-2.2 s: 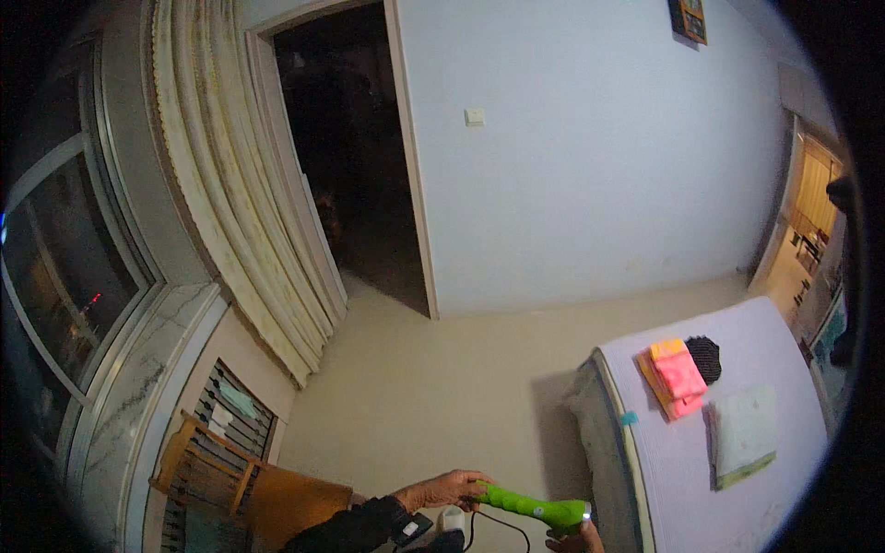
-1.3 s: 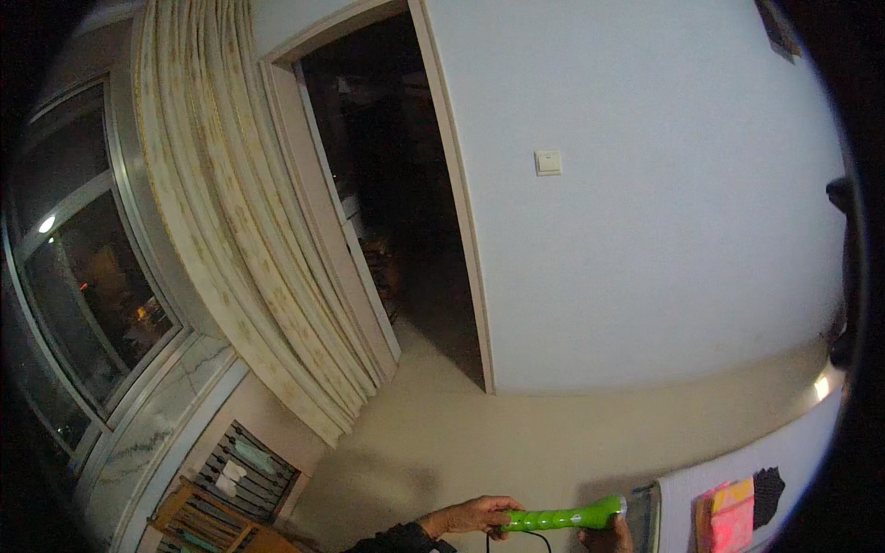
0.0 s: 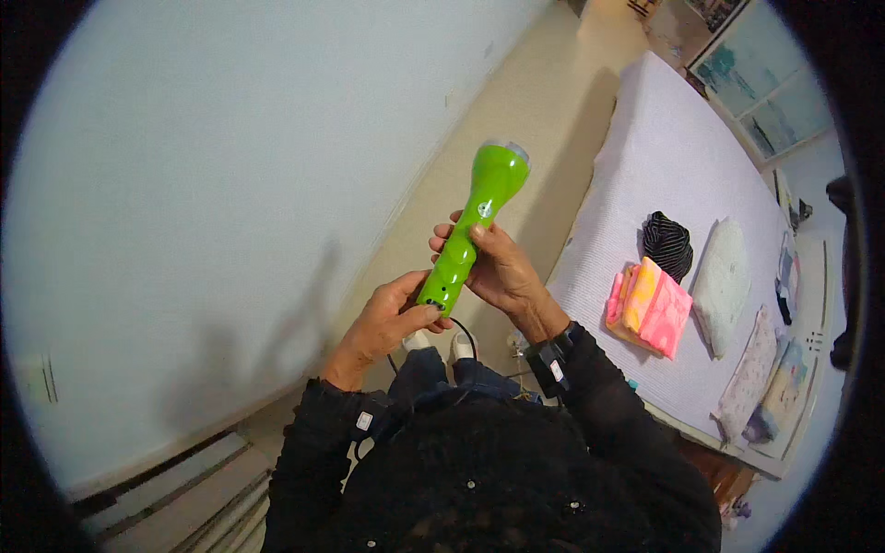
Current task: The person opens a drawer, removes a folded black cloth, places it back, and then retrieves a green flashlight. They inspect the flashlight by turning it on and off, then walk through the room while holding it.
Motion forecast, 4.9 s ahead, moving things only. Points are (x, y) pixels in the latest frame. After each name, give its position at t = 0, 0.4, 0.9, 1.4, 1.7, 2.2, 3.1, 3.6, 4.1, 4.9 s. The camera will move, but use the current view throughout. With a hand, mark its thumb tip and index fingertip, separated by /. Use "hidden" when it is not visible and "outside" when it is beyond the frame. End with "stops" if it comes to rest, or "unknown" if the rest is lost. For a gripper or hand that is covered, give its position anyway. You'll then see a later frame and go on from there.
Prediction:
green flashlight: (474, 224) (519, 171) (562, 119) (584, 94) (592, 66) (624, 47) (654, 26) outside outside outside
left hand: (435, 317)/(444, 289) (457, 233)/(461, 216) (538, 157)/(538, 154) (573, 108)/(568, 107) (584, 74)/(580, 76) (589, 29)/(589, 34) outside outside outside outside
right hand: (480, 228)/(460, 219) (511, 166)/(505, 165) (552, 124)/(546, 131) (574, 99)/(570, 105) (585, 73)/(581, 79) (623, 49)/(620, 53) (656, 25)/(653, 30) (653, 1)/(649, 4) outside outside

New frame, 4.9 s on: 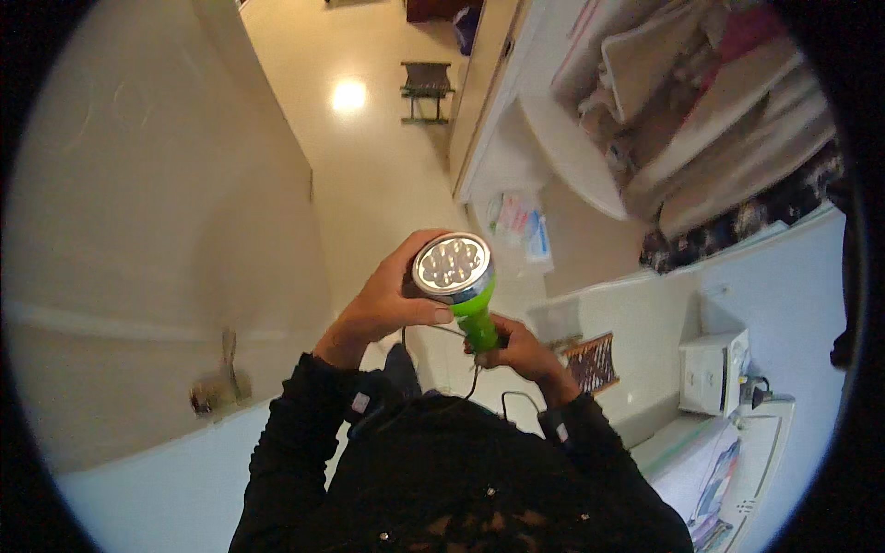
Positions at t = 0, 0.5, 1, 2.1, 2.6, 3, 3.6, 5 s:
green flashlight: (467, 297) (410, 126) (374, 45) outside outside outside outside outside
left hand: (445, 312)/(451, 239) (379, 84)/(387, 91) (360, 24)/(348, 17) outside outside/(352, 8) outside outside outside
right hand: (475, 362)/(465, 331) (431, 184)/(431, 157) (405, 82)/(401, 78) outside outside outside outside outside

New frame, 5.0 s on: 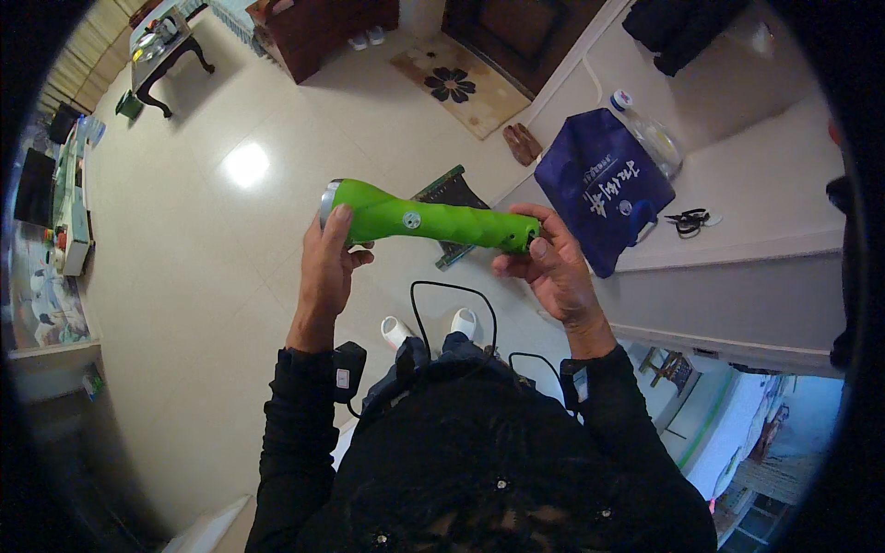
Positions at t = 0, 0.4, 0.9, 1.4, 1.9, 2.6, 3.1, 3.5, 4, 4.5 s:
green flashlight: (430, 221) (493, 233) (559, 248) (587, 305) (637, 436) (660, 508) (683, 509) (689, 523) (695, 530) (693, 542)
left hand: (339, 206)/(362, 203) (404, 205)/(425, 220) (487, 225)/(485, 216) (520, 261)/(519, 269) (600, 400)/(598, 386) (669, 501)/(669, 501) (689, 509)/(687, 509) (695, 523)/(694, 522) (695, 533)/(698, 531) (693, 542)/(694, 541)
right hand: (537, 239)/(516, 208) (580, 259)/(573, 220) (624, 288)/(620, 251) (636, 350)/(648, 318) (665, 472)/(678, 449) (665, 511)/(663, 506) (681, 511)/(681, 508) (689, 521)/(688, 522) (694, 526)/(694, 530) (683, 547)/(682, 544)

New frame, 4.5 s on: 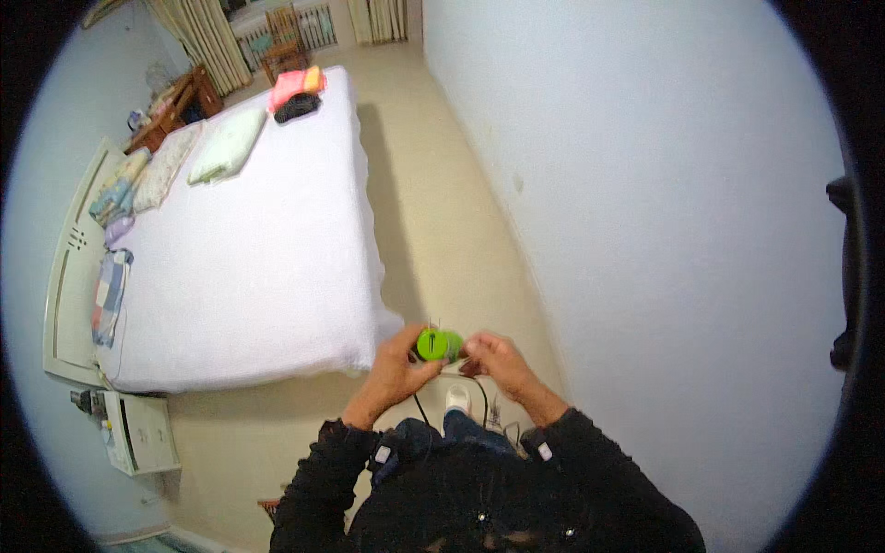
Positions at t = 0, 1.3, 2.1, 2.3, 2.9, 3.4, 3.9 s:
green flashlight: (440, 346) (428, 87) (438, 62) (443, 58) (460, 79) (430, 39) (372, 26)
left hand: (443, 361)/(432, 333) (431, 85)/(425, 78) (432, 60)/(435, 60) (425, 61)/(427, 61) (417, 90)/(413, 93) (411, 54)/(413, 72) (357, 25)/(363, 30)
right hand: (469, 345)/(463, 350) (423, 100)/(429, 92) (433, 62)/(441, 65) (441, 56)/(450, 58) (460, 78)/(472, 81) (429, 40)/(441, 40) (386, 20)/(385, 24)

